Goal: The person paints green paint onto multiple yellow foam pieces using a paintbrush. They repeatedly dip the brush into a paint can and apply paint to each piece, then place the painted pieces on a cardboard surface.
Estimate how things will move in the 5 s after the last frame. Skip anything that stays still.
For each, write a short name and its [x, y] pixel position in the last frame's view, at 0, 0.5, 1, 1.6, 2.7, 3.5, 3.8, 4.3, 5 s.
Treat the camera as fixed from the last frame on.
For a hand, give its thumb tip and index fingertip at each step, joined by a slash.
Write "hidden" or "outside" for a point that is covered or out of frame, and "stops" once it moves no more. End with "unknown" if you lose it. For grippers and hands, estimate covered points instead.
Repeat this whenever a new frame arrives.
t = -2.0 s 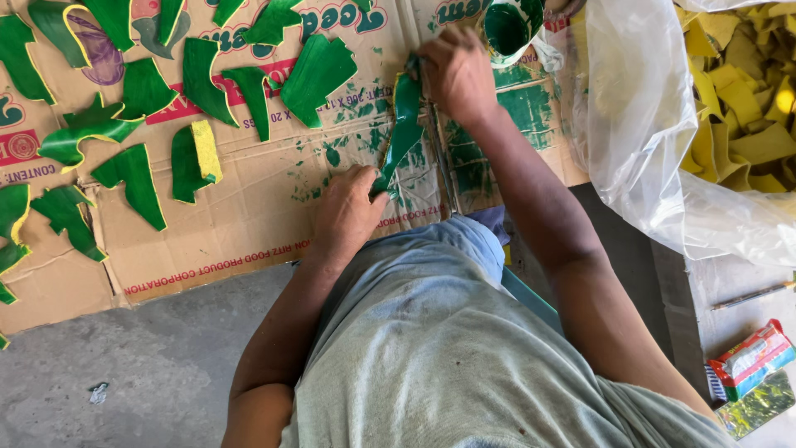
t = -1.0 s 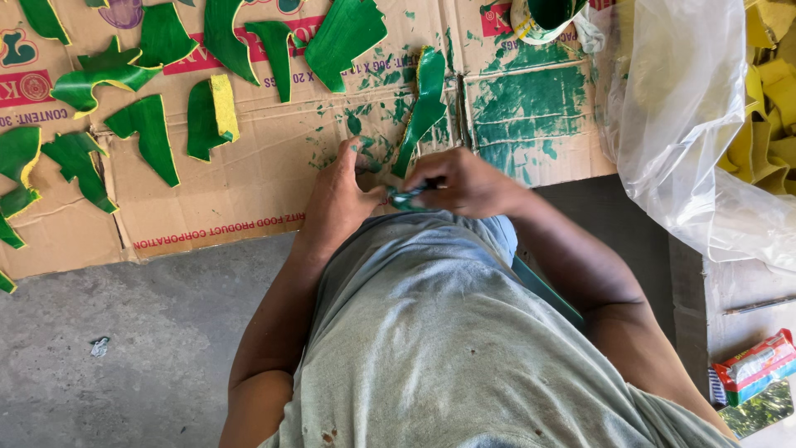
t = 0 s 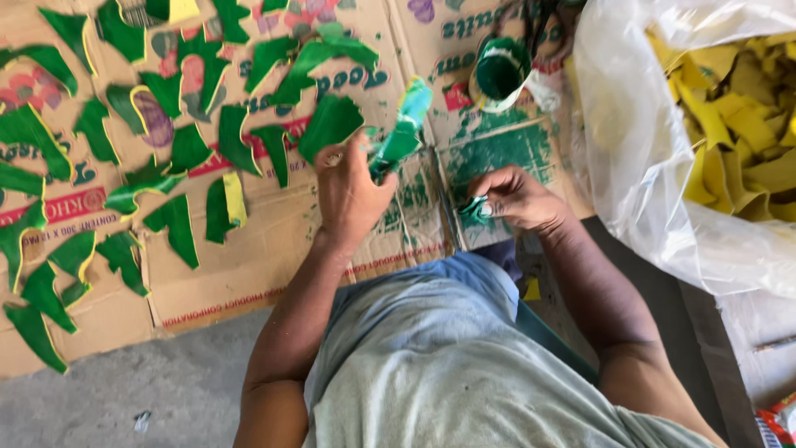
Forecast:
paint-soaked green rag: [475, 212] [469, 179] [465, 181] [466, 179] [553, 116] [466, 125] [444, 160] [447, 152] [379, 192]
long narrow green foam piece: [404, 128] outside outside outside stops
rectangular green foam strip: hidden outside outside outside [489, 190] [408, 172] [389, 168] [401, 164] [401, 172]
left hand: [393, 170]/[366, 126] outside outside outside [485, 218]/[474, 158] [395, 190]/[392, 189] [369, 197]/[363, 182] [400, 200]/[390, 176] [387, 240]/[392, 212]
right hand: [484, 208]/[478, 200] [481, 175]/[478, 164] [475, 180]/[469, 172] [474, 177]/[468, 171] [554, 123]/[557, 112] [468, 127]/[472, 115] [447, 168]/[444, 152] [448, 161]/[449, 152] [388, 195]/[384, 186]

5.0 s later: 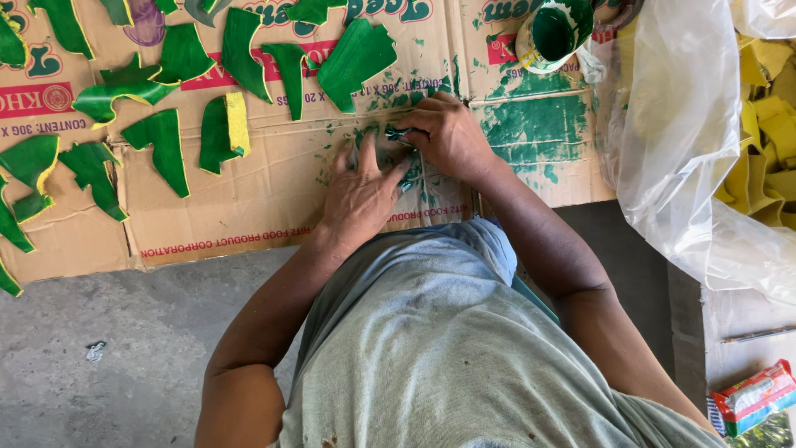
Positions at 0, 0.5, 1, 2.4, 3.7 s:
paint-soaked green rag: [397, 132] [443, 87] [408, 138] [483, 73] [502, 100]
rectangular green foam strip: [423, 113] [423, 120] [429, 112] [428, 113] outside
left hand: [396, 189]/[406, 158] [400, 191]/[403, 155] [383, 138]/[389, 122] [401, 144]/[392, 127] outside
right hand: [406, 138]/[403, 126] [448, 90]/[445, 82] [419, 148]/[415, 135] [486, 81]/[491, 72] [512, 106]/[511, 85]

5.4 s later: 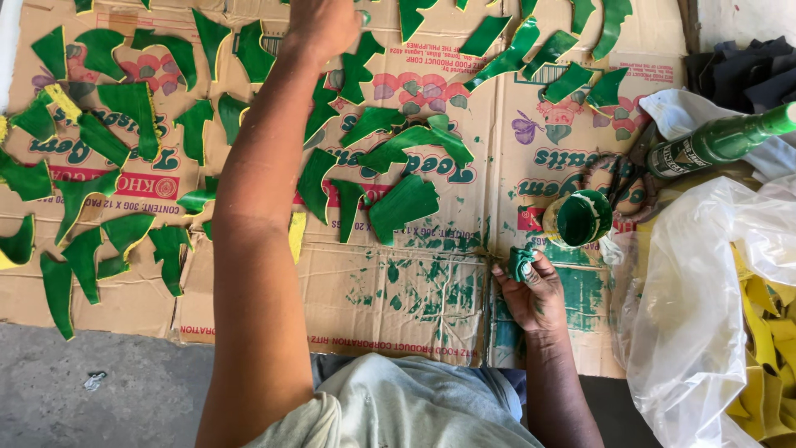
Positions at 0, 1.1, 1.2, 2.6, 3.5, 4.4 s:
paint-soaked green rag: [521, 263] [587, 201] [580, 200] [437, 271] [439, 305] [478, 248]
jagged green foam piece: [358, 66] [422, 176] [431, 192] [444, 286] [447, 270] [450, 284]
right hand: [527, 271]/[531, 255] [604, 214]/[608, 200] [586, 203]/[585, 194] [450, 278]/[447, 268] [447, 305]/[443, 295] [485, 254]/[483, 244]

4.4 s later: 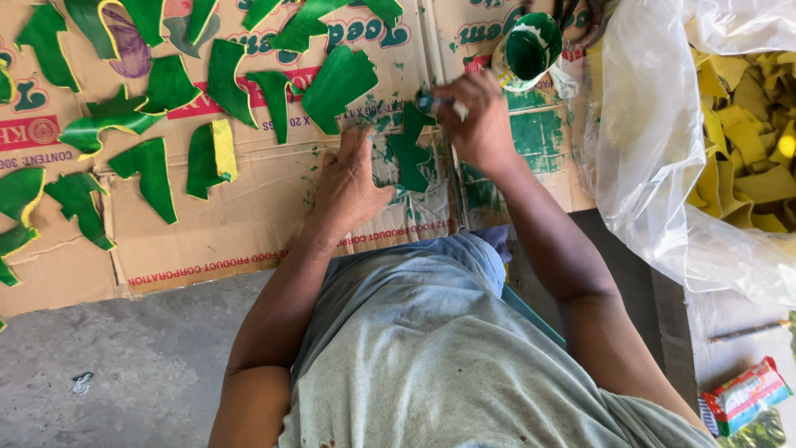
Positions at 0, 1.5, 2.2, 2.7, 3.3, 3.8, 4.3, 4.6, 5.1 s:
paint-soaked green rag: [429, 102] [393, 186] [426, 143] [377, 164] [433, 136] [410, 122] [395, 140] [461, 94] [480, 138]
jagged green foam piece: [408, 149] [386, 191] [395, 143] [402, 137] [398, 152] [389, 152] [383, 156] [402, 145] [351, 87]
left hand: [392, 189]/[371, 124] [369, 167]/[376, 134] [368, 190]/[355, 163] [371, 187]/[358, 159] [374, 191]/[361, 159] [371, 192]/[354, 163] [372, 197]/[354, 168] [379, 204]/[358, 168] [346, 137]/[319, 108]
right hand: [438, 107]/[433, 95] [409, 189]/[401, 179] [424, 152]/[428, 137] [384, 171]/[386, 159] [427, 139]/[427, 131] [413, 124]/[414, 119] [396, 155]/[398, 146] [464, 106]/[470, 97] [485, 147]/[485, 137]

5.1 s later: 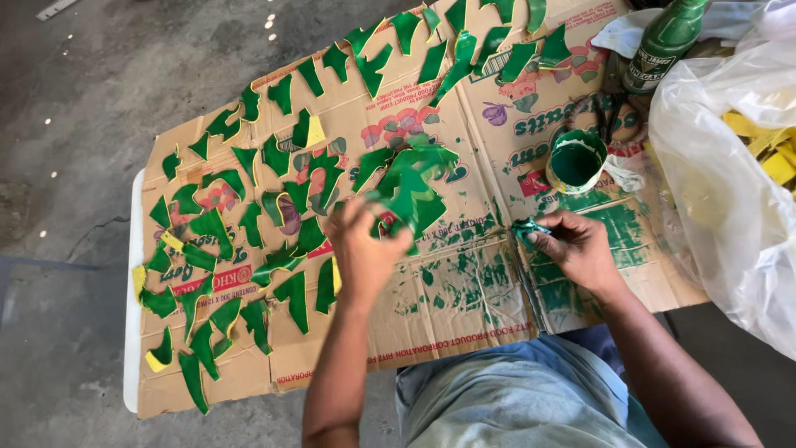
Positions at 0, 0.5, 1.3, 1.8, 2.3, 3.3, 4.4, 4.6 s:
paint-soaked green rag: [527, 229] [515, 218] [510, 213] [512, 214] [527, 191] [482, 176] [571, 114] [583, 120]
jagged green foam piece: [410, 193] [386, 5] [395, 16] [395, 16] hidden hidden hidden hidden
tapered green and yellow foam piece: [306, 129] [306, 129] [306, 129] [292, 36] [442, 200] [453, 221] [441, 196] [446, 192]
left hand: [406, 229]/[386, 208] [399, 44]/[377, 25] [364, 50]/[351, 34] [314, 67]/[309, 61] [432, 247]/[441, 241] [465, 252]/[452, 203] [453, 249]/[446, 215] [463, 245]/[465, 220]
right hand: [533, 237]/[533, 228] [519, 225]/[522, 214] [515, 220]/[518, 209] [515, 221]/[519, 211] [527, 197]/[534, 187] [486, 174]/[484, 168] [586, 115]/[582, 113] [588, 135]/[592, 126]

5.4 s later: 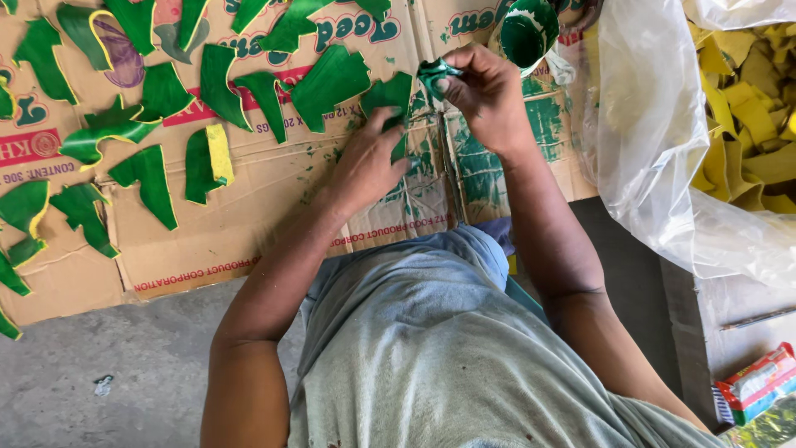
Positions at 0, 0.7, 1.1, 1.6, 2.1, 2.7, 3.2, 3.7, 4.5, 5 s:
paint-soaked green rag: [437, 76] [388, 125] [381, 183] [474, 104] [407, 109] [373, 140] [381, 135] [404, 63] [440, 58] [383, 116]
tapered green and yellow foam piece: [391, 102] [388, 108] [390, 108] [401, 107] [389, 131] [377, 128] [379, 132] [386, 128] [386, 130] [374, 142]
left hand: [404, 165]/[402, 130] [373, 169]/[370, 120] [362, 152]/[371, 120] [414, 174]/[392, 132] [394, 189]/[389, 165] [386, 186]/[381, 167] [377, 187]/[371, 171] [377, 187]/[370, 173] stops
right hand: [433, 87]/[435, 74] [401, 124]/[397, 115] [395, 188]/[387, 180] [469, 114]/[476, 101] [416, 114]/[420, 105] [384, 123]/[384, 120] [390, 136]/[388, 130] [416, 61]/[412, 67] [444, 70]/[442, 60] [384, 114]/[381, 110]

